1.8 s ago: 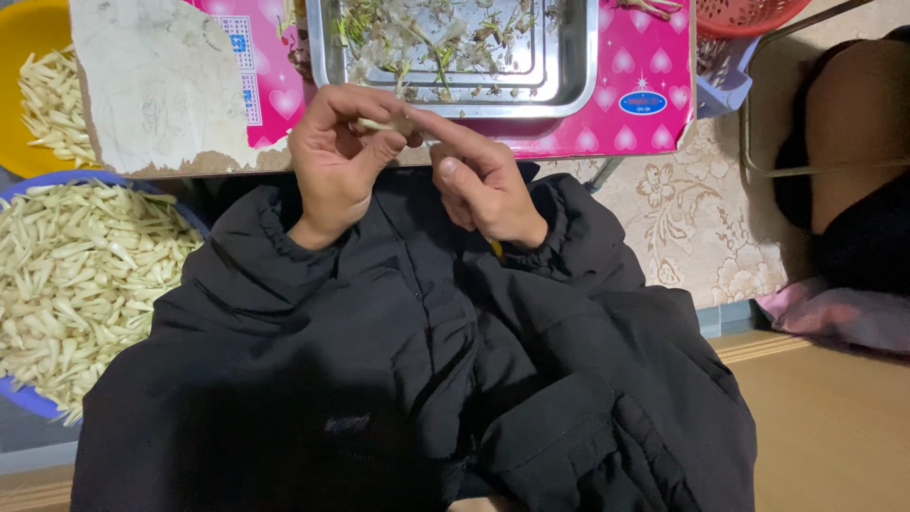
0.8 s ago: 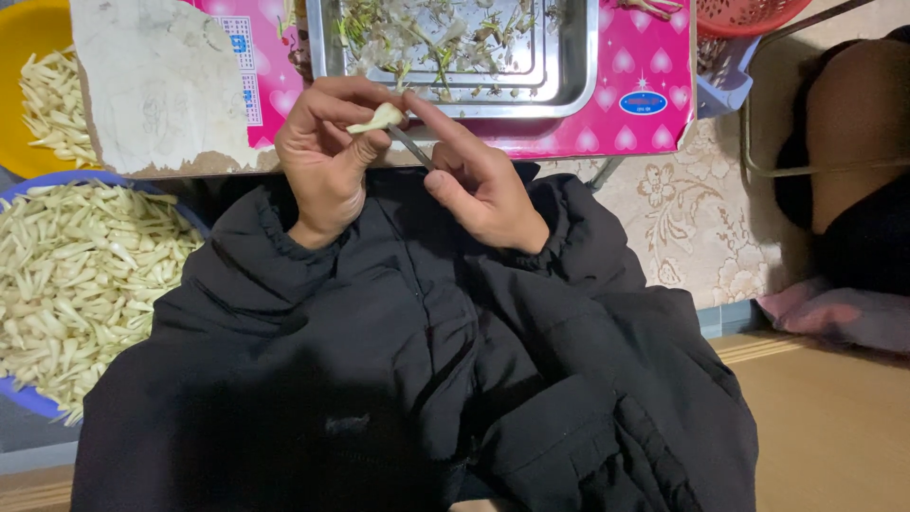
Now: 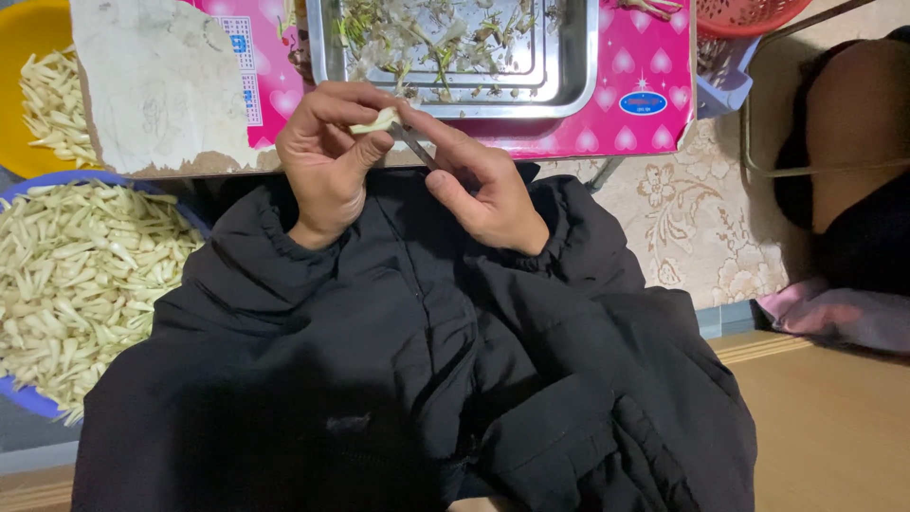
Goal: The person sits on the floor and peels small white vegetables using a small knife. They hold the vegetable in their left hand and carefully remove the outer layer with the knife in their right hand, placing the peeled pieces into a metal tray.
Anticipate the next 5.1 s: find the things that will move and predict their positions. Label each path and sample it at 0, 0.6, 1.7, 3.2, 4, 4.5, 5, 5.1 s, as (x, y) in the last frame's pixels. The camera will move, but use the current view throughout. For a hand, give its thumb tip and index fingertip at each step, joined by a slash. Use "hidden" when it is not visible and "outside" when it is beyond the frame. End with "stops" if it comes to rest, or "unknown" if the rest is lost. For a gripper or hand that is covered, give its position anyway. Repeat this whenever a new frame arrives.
small knife with yellow handle: (437, 169) (439, 169) (459, 169) (438, 170) (460, 168) (440, 172) (444, 173) (451, 171)
left hand: (386, 136)/(367, 120) (387, 137)/(366, 120) (386, 133)/(370, 118) (389, 133)/(378, 119) (386, 126)/(378, 107) stops
right hand: (429, 176)/(409, 111) (432, 173)/(412, 111) (447, 148)/(425, 99) (430, 172)/(412, 103) (448, 144)/(428, 94) (433, 173)/(412, 106) (432, 166)/(412, 112) (437, 157)/(416, 108)

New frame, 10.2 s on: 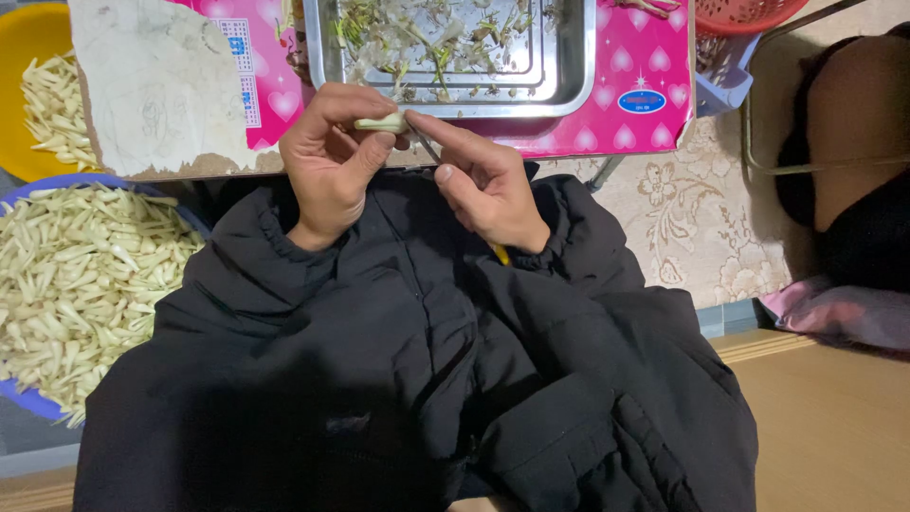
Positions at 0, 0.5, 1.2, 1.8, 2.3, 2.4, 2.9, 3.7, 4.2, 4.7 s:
small knife with yellow handle: (446, 174) (462, 173) (435, 171) (437, 172) (437, 172) (437, 172) (460, 171) (452, 171) (497, 148) (507, 145)
right hand: (433, 166)/(413, 115) (445, 153)/(422, 101) (426, 175)/(407, 103) (431, 173)/(409, 113) (431, 174)/(409, 113) (430, 174)/(408, 113) (444, 151)/(422, 98) (443, 160)/(420, 103) (470, 122)/(471, 117) (478, 120)/(478, 125)

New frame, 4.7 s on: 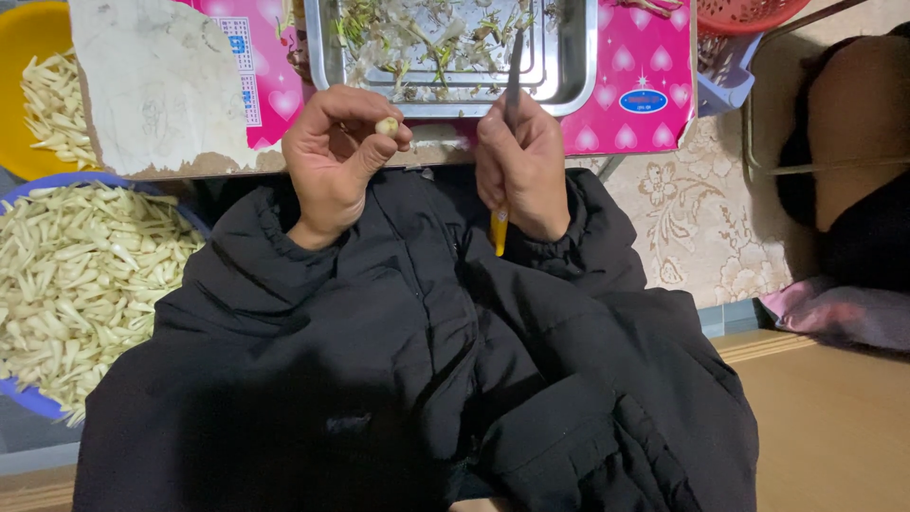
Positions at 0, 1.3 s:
small knife with yellow handle: (508, 144) (446, 191)
left hand: (393, 138)/(382, 116) (407, 154)/(369, 130)
right hand: (478, 119)/(479, 123) (437, 196)/(412, 139)

